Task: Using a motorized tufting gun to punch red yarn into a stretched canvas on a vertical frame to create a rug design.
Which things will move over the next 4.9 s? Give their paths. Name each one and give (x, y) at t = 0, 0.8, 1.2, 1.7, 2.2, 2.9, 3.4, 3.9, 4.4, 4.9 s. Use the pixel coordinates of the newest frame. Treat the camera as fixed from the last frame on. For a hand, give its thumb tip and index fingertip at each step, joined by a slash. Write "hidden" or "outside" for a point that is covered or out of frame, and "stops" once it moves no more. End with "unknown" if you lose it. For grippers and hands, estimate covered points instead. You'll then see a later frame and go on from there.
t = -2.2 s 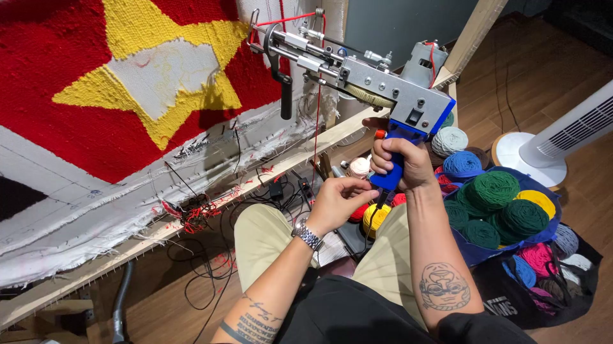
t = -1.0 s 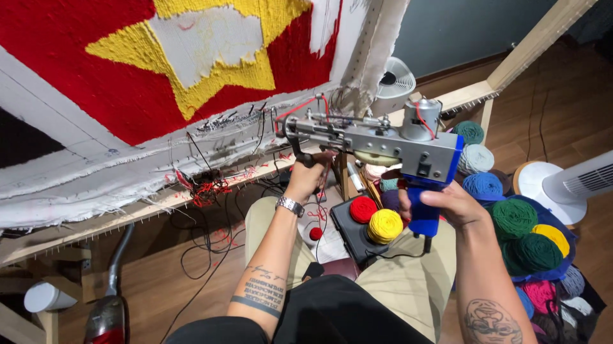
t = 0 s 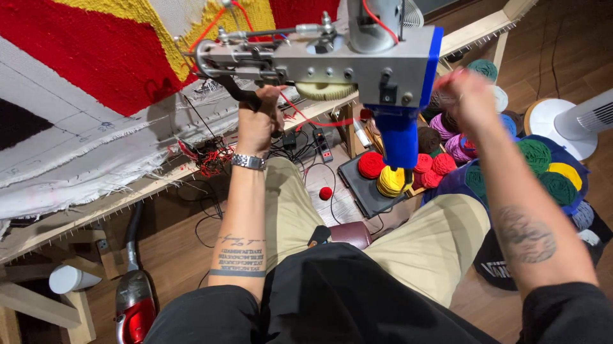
silver and blue tufting gun: (345, 69) (369, 83) (375, 54) (380, 58) (396, 50) outside outside outside outside outside
red yarn strand: (321, 122) (299, 137) (304, 149) (296, 171) (299, 171) (327, 54) (320, 43) (313, 33) (298, 23) (307, 18)
left hand: (271, 87)/(276, 89) (295, 98)/(298, 108) (301, 96)/(306, 93) (315, 105)/(312, 103) (326, 96)/(321, 89) outside outside/(304, 5) outside outside outside
right hand: (449, 73)/(437, 85) (414, 119)/(405, 112) (415, 109)/(402, 97) (393, 92)/(400, 107) (412, 89)/(419, 101) (464, 2)/(467, 24) outside/(430, 22) outside/(410, 7) outside outside/(342, 23)

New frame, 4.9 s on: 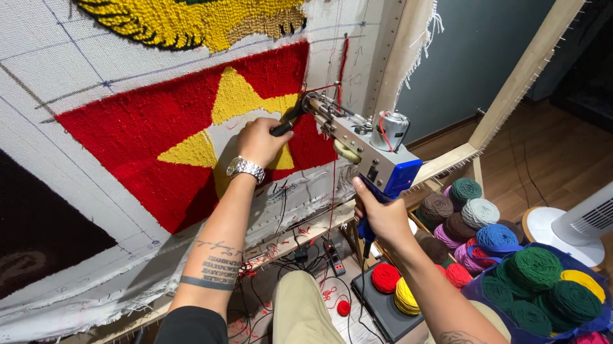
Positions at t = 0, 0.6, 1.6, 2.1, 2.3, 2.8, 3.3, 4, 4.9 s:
silver and blue tufting gun: (366, 151) (363, 150) (362, 141) (357, 136) (357, 130) (357, 123) (357, 115) (359, 109) (392, 117)
red yarn strand: (334, 186) (330, 190) (337, 182) (333, 180) (339, 180) (332, 173) (332, 170) (333, 168) (346, 159)
left hand: (288, 135)/(282, 136) (288, 134)/(283, 134) (281, 120)/(276, 121) (275, 114)/(271, 109) (273, 107)/(271, 102) (272, 100)/(269, 91) (271, 92)/(270, 82) (266, 79)/(267, 70) (325, 117)/(319, 112)
right hand: (357, 178)/(362, 196) (355, 181)/(362, 201) (354, 175)/(358, 200) (345, 168)/(350, 190) (342, 164)/(348, 186) (348, 156)/(352, 181) (346, 145)/(350, 171) (349, 141)/(351, 168) (392, 160)/(397, 185)

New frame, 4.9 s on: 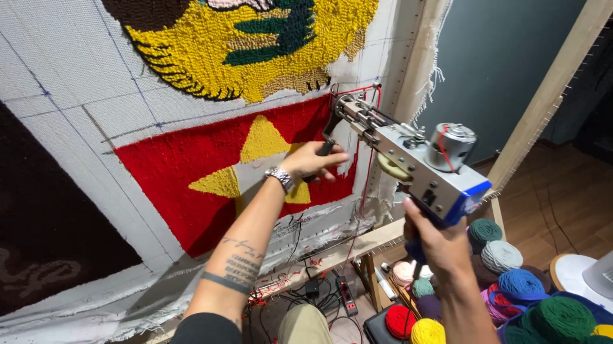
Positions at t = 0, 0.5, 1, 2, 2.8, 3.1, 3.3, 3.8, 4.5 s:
silver and blue tufting gun: (407, 161) (458, 185) (435, 189) (404, 191) (379, 185) (366, 191) (374, 184) stops
red yarn strand: (364, 196) (380, 212) (371, 225) (357, 220) (345, 217) (345, 224) (357, 224) (353, 224) (349, 225)
left hand: (346, 157)/(340, 151) (387, 185)/(393, 188) (378, 204)/(378, 196) (355, 197)/(355, 191) (311, 168)/(301, 177) (303, 167)/(295, 171) (302, 165)/(295, 168) (302, 163)/(295, 167) (299, 161)/(294, 161)
right hand: (406, 200)/(411, 223) (460, 234)/(464, 234) (444, 233)/(453, 253) (406, 223)/(413, 237) (368, 214)/(368, 226) (363, 225)/(373, 207) (362, 217)/(366, 237) stops

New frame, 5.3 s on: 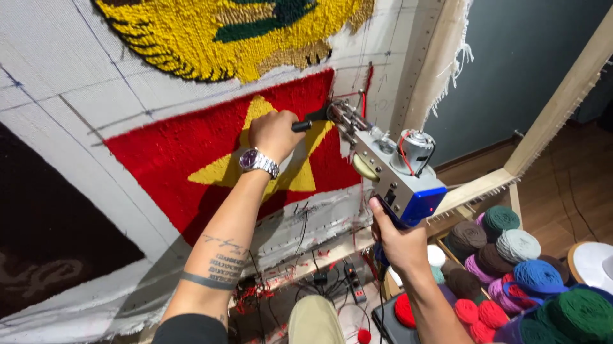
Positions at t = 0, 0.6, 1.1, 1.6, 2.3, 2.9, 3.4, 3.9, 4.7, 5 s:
silver and blue tufting gun: (385, 166) (384, 158) (386, 150) (386, 144) (388, 141) (400, 145) (454, 174) (455, 193) (426, 193) (416, 186)
red yarn strand: (359, 212) (360, 207) (360, 201) (359, 197) (357, 194) (353, 202) (382, 209) (378, 227) (364, 228) (365, 223)
left hand: (299, 132)/(294, 130) (295, 123)/(290, 121) (296, 115)/(291, 113) (293, 106)/(290, 106) (295, 101)/(289, 98) (314, 123)/(304, 115) (389, 173)/(398, 172) (387, 202)/(384, 201) (366, 206)/(364, 208) (365, 199)/(362, 201)
right hand: (375, 201)/(377, 223) (370, 191)/(371, 213) (372, 185)/(375, 210) (376, 179)/(379, 204) (375, 175)/(377, 199) (390, 180)/(395, 209) (460, 231)/(466, 220) (464, 246)/(467, 233) (434, 240)/(434, 234) (425, 229)/(426, 227)

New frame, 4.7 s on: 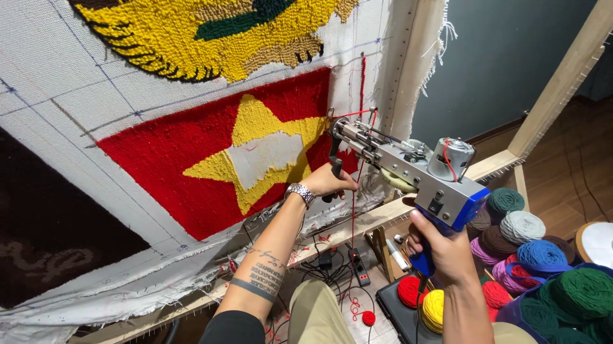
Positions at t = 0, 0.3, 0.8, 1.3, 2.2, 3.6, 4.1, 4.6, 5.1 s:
silver and blue tufting gun: (410, 172) (401, 166) (391, 156) (429, 184) (438, 213) (432, 215) (433, 215) (432, 213) (419, 206)
red yarn strand: (353, 210) (355, 205) (357, 194) (368, 213) (365, 287) (369, 277) (372, 279) (371, 283) (366, 287)
left hand: (355, 188)/(354, 191) (354, 182)/(352, 184) (345, 163)/(344, 156) (367, 178)/(367, 166) (371, 235)/(371, 235) (364, 237)/(367, 247) (368, 240)/(370, 246) (362, 250)/(364, 249) (361, 240)/(362, 239)
right hand: (415, 216)/(417, 211) (407, 206)/(409, 205) (393, 195)/(401, 205) (437, 228)/(445, 236) (470, 239)/(473, 240) (463, 225)/(461, 223) (450, 220)/(467, 219) (463, 225)/(477, 207) (447, 212)/(450, 207)

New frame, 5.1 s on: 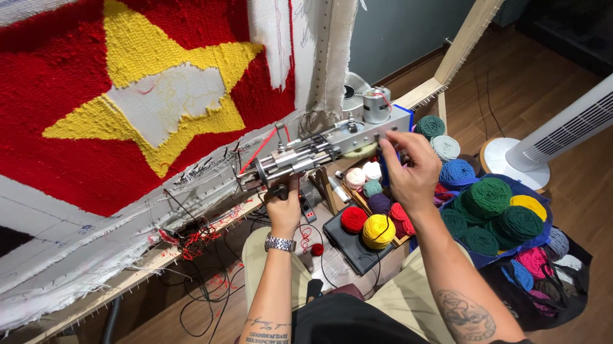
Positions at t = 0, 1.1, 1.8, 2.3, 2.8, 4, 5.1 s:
silver and blue tufting gun: (354, 139) (357, 145) (366, 148) (375, 150) (378, 149) (387, 125) (421, 133)
red yarn strand: (306, 229) (305, 224) (306, 227) (310, 223) (312, 221) (308, 226) (328, 196)
left hand: (296, 182)/(298, 181) (301, 190)/(296, 189) (294, 190)/(297, 191) (304, 181)/(302, 173) (307, 178)/(302, 166) (319, 161)/(302, 157) (346, 154)/(337, 139)
right hand: (381, 140)/(384, 134) (411, 132)/(415, 128) (390, 180)/(387, 173) (392, 181)/(393, 165) (395, 179)/(396, 164) (405, 159)/(404, 159) (440, 164)/(433, 162)

